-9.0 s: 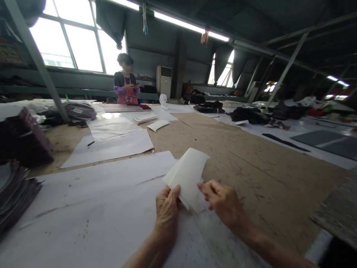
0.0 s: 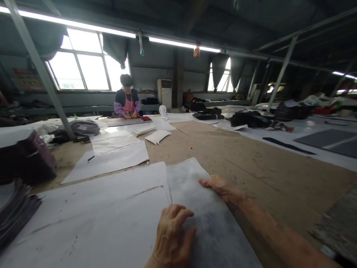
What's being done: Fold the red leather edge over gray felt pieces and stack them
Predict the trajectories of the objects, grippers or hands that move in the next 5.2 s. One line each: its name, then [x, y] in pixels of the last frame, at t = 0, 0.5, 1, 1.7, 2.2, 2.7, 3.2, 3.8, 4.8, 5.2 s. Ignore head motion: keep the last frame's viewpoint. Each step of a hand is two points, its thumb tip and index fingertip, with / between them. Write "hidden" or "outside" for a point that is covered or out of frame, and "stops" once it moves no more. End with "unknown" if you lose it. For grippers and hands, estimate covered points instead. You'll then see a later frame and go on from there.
long gray felt sheet: [198, 203] [205, 215] [206, 212] [205, 211] [201, 216] stops
gray felt piece with red leather backing: hidden hidden hidden hidden [217, 261] [222, 261] [219, 256] [216, 259] [233, 267] outside
left hand: [191, 230]/[195, 217] [206, 251]/[213, 250] [206, 249]/[210, 255] [205, 253]/[208, 258] [178, 217]/[180, 217] [167, 204]/[166, 208] [167, 203]/[166, 206] [199, 257]/[201, 263] [195, 249]/[200, 239] [157, 229]/[164, 252]
right hand: [197, 182]/[195, 184] [199, 179]/[200, 184] [200, 174]/[197, 169] [214, 172]/[213, 171] outside outside outside [229, 265]/outside unknown

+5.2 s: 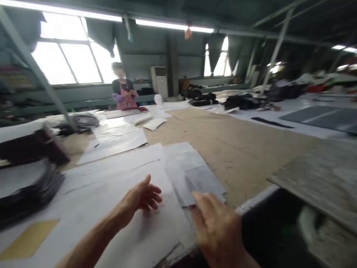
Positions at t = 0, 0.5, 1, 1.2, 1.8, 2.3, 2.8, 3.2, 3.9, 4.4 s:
gray felt piece with red leather backing: [202, 184] [128, 242] [124, 248] [124, 253] [129, 247] [133, 241] [134, 238] stops
left hand: [152, 176]/[160, 193] [106, 223]/[112, 219] [122, 216]/[127, 201] [128, 214]/[133, 203] [133, 209]/[139, 204] [134, 205]/[144, 202] [132, 206]/[147, 199] [134, 207]/[147, 199] [138, 207]/[149, 199] [135, 206]/[146, 198]
right hand: [195, 202]/[189, 197] outside [153, 204]/[146, 201] [151, 219]/[145, 223] [154, 212]/[148, 212] [154, 211]/[148, 202] [154, 211]/[149, 202] [153, 209]/[149, 203] [160, 207]/[150, 198] [161, 209]/[150, 202]

